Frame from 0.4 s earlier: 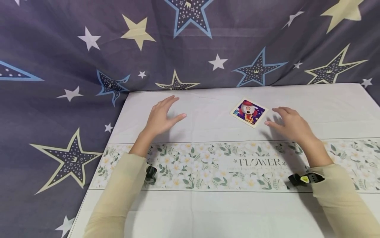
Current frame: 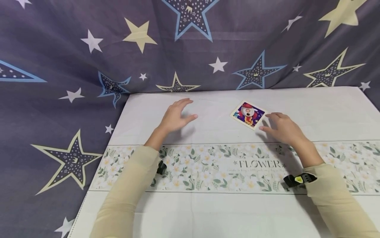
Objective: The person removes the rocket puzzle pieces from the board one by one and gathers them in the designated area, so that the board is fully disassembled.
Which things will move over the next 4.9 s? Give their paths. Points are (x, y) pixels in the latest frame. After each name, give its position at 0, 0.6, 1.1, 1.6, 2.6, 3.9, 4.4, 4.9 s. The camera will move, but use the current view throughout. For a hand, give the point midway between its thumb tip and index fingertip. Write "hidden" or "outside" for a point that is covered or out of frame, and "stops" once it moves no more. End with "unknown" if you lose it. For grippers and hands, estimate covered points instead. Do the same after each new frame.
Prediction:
square wooden rocket puzzle board: (249, 114) (249, 114) (248, 114) (250, 114) (249, 115) (237, 121) (233, 126) (232, 127)
red and purple corner puzzle piece: (246, 105) (246, 105) (245, 105) (246, 105) (244, 105) (230, 112) (226, 117) (224, 118)
purple and white edge puzzle piece: (252, 109) (252, 109) (251, 108) (253, 109) (251, 109) (238, 114) (234, 119) (232, 120)
left hand: (191, 108) (215, 117) (232, 117) (239, 117) (242, 114) (229, 123) (226, 128) (225, 130)
right hand: (258, 121) (247, 122) (246, 122) (246, 122) (246, 121) (235, 128) (233, 132) (231, 134)

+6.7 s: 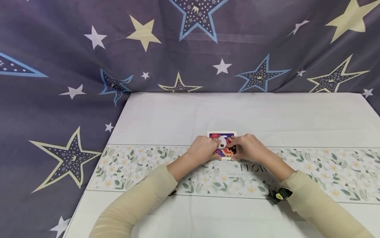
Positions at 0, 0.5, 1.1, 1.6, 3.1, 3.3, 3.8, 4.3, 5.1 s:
square wooden rocket puzzle board: (222, 145) (222, 149) (222, 153) stops
red and purple corner puzzle piece: (214, 136) (213, 140) (214, 143) stops
left hand: (216, 150) (216, 154) (218, 158) (217, 158) (210, 154) (212, 149) stops
right hand: (225, 152) (225, 157) (226, 161) (227, 161) (219, 156) stops

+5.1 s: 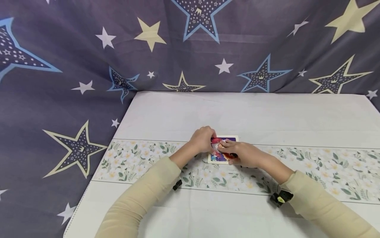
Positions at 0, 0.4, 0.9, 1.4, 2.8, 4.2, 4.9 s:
red and purple corner puzzle piece: (215, 141) (215, 141) (215, 141) (215, 141) (216, 139) (216, 141) (208, 145)
left hand: (212, 145) (211, 145) (212, 145) (212, 145) (210, 137) (212, 140) (203, 142)

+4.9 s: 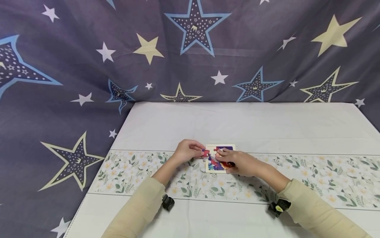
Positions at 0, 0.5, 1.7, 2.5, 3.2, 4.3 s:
red and purple corner puzzle piece: (205, 153) (188, 149) (168, 149) (171, 147) stops
left hand: (200, 151) (184, 146) (164, 145) (166, 144) stops

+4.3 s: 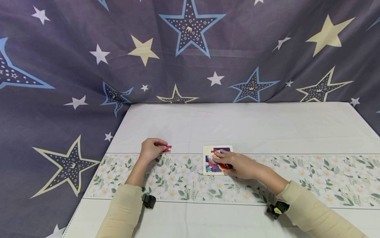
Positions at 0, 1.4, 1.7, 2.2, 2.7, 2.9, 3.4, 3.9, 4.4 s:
left hand: (163, 145) (198, 145) (206, 150) (208, 153) (209, 153) (209, 153) (210, 151) (211, 149) (212, 148)

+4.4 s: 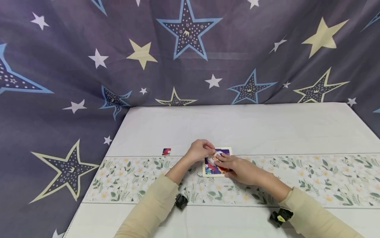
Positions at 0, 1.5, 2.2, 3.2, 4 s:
purple and white edge puzzle piece: (217, 151) (218, 151) (218, 151) (203, 143) (185, 150)
left hand: (211, 150) (211, 149) (211, 149) (197, 139) (179, 146)

